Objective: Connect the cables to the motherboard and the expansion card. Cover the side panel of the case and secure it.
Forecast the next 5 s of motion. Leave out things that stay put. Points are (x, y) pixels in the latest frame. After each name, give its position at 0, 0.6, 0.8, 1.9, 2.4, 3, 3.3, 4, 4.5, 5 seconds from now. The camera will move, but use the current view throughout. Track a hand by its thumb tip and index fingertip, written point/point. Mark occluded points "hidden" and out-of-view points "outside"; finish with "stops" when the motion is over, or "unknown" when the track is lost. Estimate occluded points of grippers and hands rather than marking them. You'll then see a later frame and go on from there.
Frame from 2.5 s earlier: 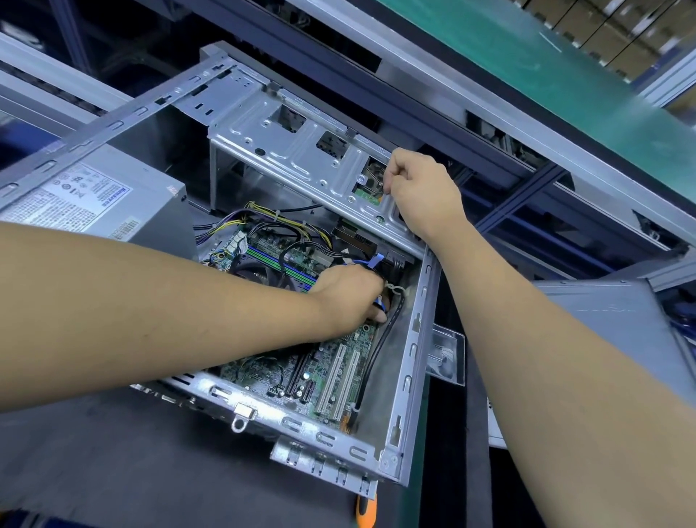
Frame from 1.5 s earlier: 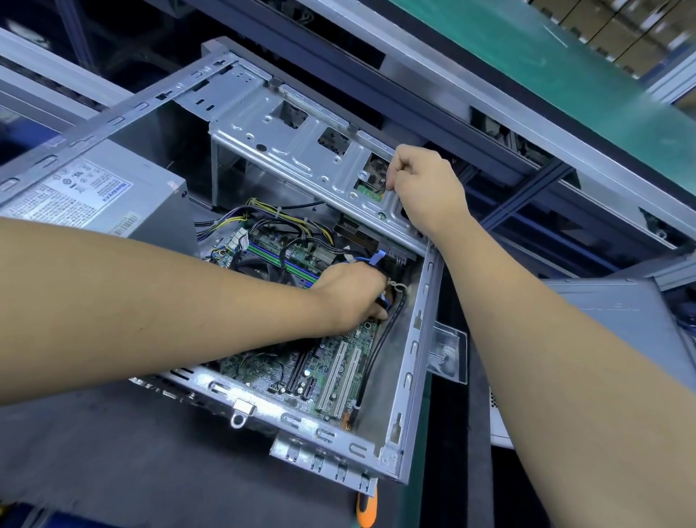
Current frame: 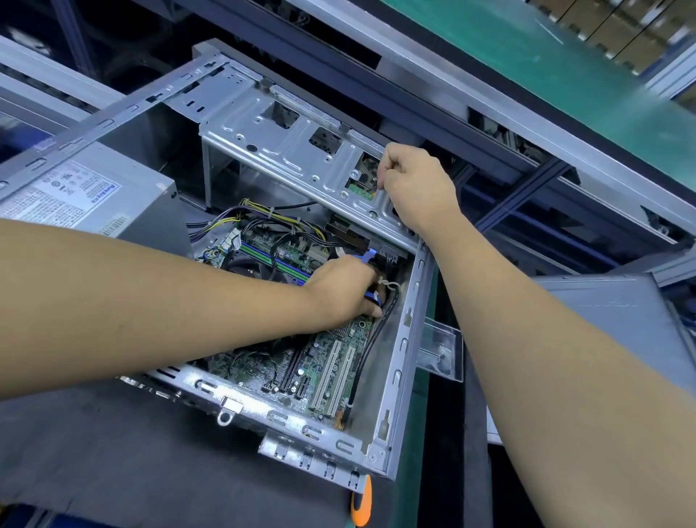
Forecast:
translucent white plastic sheet: hidden (593, 328) (593, 328) (593, 328) (593, 328) (585, 369) (634, 349) (313, 211) (264, 218) (289, 275)
blue SATA cable: (367, 259) (364, 272) (359, 275) (326, 267) (326, 267) hidden hidden hidden hidden hidden
left hand: (378, 311)/(365, 301) (379, 315)/(357, 304) (368, 317)/(351, 302) (236, 145)/(301, 156) (327, 173)/(329, 163) (485, 314)/(482, 297) (485, 315)/(483, 296) (196, 146)/(194, 127) (225, 231)/(230, 216) (216, 295)/(263, 220)
right hand: (399, 177)/(385, 183) (393, 179)/(386, 189) (398, 182)/(389, 188) (430, 237)/(430, 228) (464, 293)/(469, 288) (554, 373)/(559, 363) (607, 346)/(625, 348) (311, 250)/(331, 132) (259, 345)/(237, 270) (287, 359)/(312, 289)

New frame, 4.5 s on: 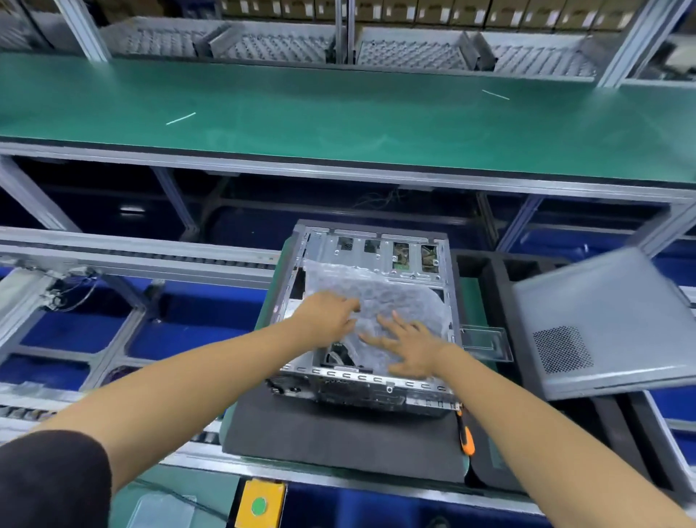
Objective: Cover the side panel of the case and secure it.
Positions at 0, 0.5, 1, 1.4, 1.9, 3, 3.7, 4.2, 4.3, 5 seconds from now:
gray case side panel: (609, 324) (609, 324) (609, 324) (609, 324) (609, 324) (596, 330) (593, 283) (548, 268) (506, 280) (377, 316)
translucent white plastic sheet: (375, 310) (388, 328) (379, 332) (378, 330) (374, 329) (363, 319) (363, 319) (363, 319) (363, 319) hidden
left hand: (356, 318)/(352, 309) (355, 348)/(360, 302) (325, 342)/(358, 308) (329, 344)/(361, 289) (332, 329)/(345, 301) outside/(660, 294) (649, 239)/(634, 245) (523, 250)/(506, 266) (440, 253)/(423, 268) (295, 355)/(271, 337)
right hand: (384, 366)/(362, 333) (399, 372)/(398, 331) (390, 377)/(397, 356) (392, 358)/(403, 324) (392, 341)/(408, 311) (683, 313)/(682, 318) (655, 338)/(617, 341) (612, 352)/(608, 337) (572, 366)/(573, 348) (463, 353)/(453, 349)

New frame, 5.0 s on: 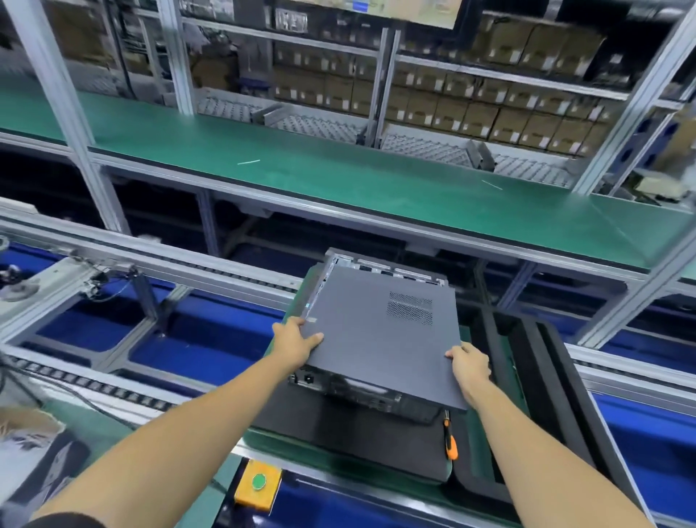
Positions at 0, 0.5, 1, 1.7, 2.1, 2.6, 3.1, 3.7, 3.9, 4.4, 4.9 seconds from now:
gray case side panel: (384, 330) (383, 318) (381, 320) (379, 318) (378, 315) (381, 311) (379, 312) (381, 314) (380, 314) (379, 313) (379, 319)
left hand: (322, 335)/(302, 323) (325, 320)/(307, 309) (322, 320)/(307, 309) (329, 330)/(330, 306) (337, 330)/(331, 302) (329, 358)/(323, 312) (322, 356)/(325, 321) (332, 355)/(328, 318) (330, 356)/(326, 320) (331, 356)/(327, 318) (359, 296)/(347, 275)
right hand: (453, 356)/(446, 353) (446, 339)/(455, 332) (439, 343)/(447, 334) (421, 339)/(437, 316) (422, 337)/(437, 314) (422, 389)/(432, 349) (425, 388)/(435, 350) (417, 384)/(433, 348) (417, 387)/(432, 351) (417, 386)/(430, 357) (408, 331)/(419, 313)

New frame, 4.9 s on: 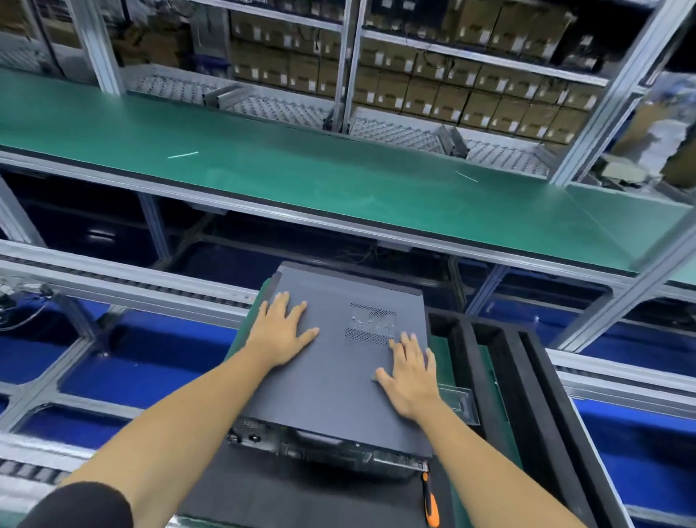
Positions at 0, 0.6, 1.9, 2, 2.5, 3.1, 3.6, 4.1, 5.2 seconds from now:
left hand: (316, 328)/(302, 300) (322, 313)/(306, 285) (268, 417)/(262, 366) (270, 413)/(262, 366) (252, 405)/(234, 364) (255, 405)/(238, 365) (238, 388)/(242, 371) (241, 391)/(238, 371) (263, 411)/(258, 367)
right hand: (377, 369)/(391, 342) (374, 329)/(383, 303) (395, 443)/(407, 392) (396, 440)/(408, 391) (408, 447)/(426, 409) (407, 443)/(428, 408) (410, 427)/(415, 391) (409, 425)/(416, 392) (373, 438)/(363, 393)

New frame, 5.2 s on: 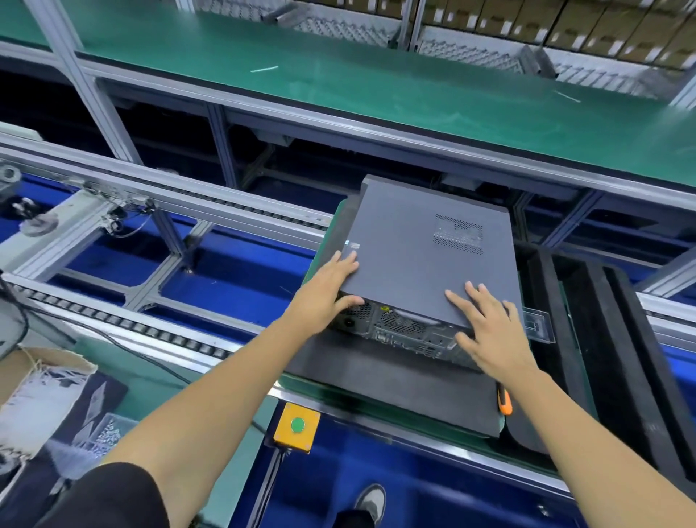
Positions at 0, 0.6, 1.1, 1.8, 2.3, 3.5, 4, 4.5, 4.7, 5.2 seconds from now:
orange-handled screwdriver: (503, 396) (503, 396) (503, 396) (503, 396) (503, 396) (503, 396) (503, 396) (502, 386) (492, 380) (472, 394)
left hand: (361, 297)/(354, 261) (359, 293)/(357, 260) (351, 291)/(351, 266) (342, 285)/(342, 265) (340, 283)/(334, 263) (337, 281)/(334, 266) (330, 284)/(335, 259) (394, 290)/(379, 267) (482, 300)/(481, 285) (524, 295)/(523, 296)
right hand: (459, 331)/(452, 292) (468, 332)/(463, 282) (470, 336)/(468, 283) (488, 343)/(502, 306) (489, 340)/(506, 306) (509, 337)/(513, 332) (512, 335)/(517, 353) (528, 384)/(529, 389) (515, 403)/(507, 395) (500, 390)/(495, 379)

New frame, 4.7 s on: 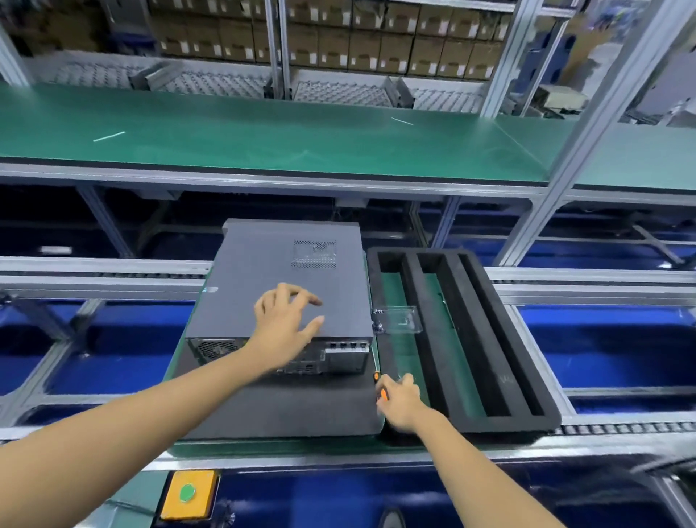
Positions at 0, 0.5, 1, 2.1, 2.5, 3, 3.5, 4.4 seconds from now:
orange-handled screwdriver: (378, 381) (371, 397) (409, 339) (412, 332) (411, 332) (407, 337) stops
left hand: (319, 318)/(318, 305) (381, 299)/(382, 300) (379, 309)/(385, 309) (373, 316)/(377, 321) (380, 306)/(383, 310) (375, 300)/(379, 299) (373, 306)/(376, 305) (374, 300)/(378, 305)
right hand: (384, 398)/(379, 393) (377, 390)/(375, 381) (420, 343)/(420, 335) (422, 335)/(421, 331) (422, 334)/(421, 328) (418, 341)/(419, 333) stops

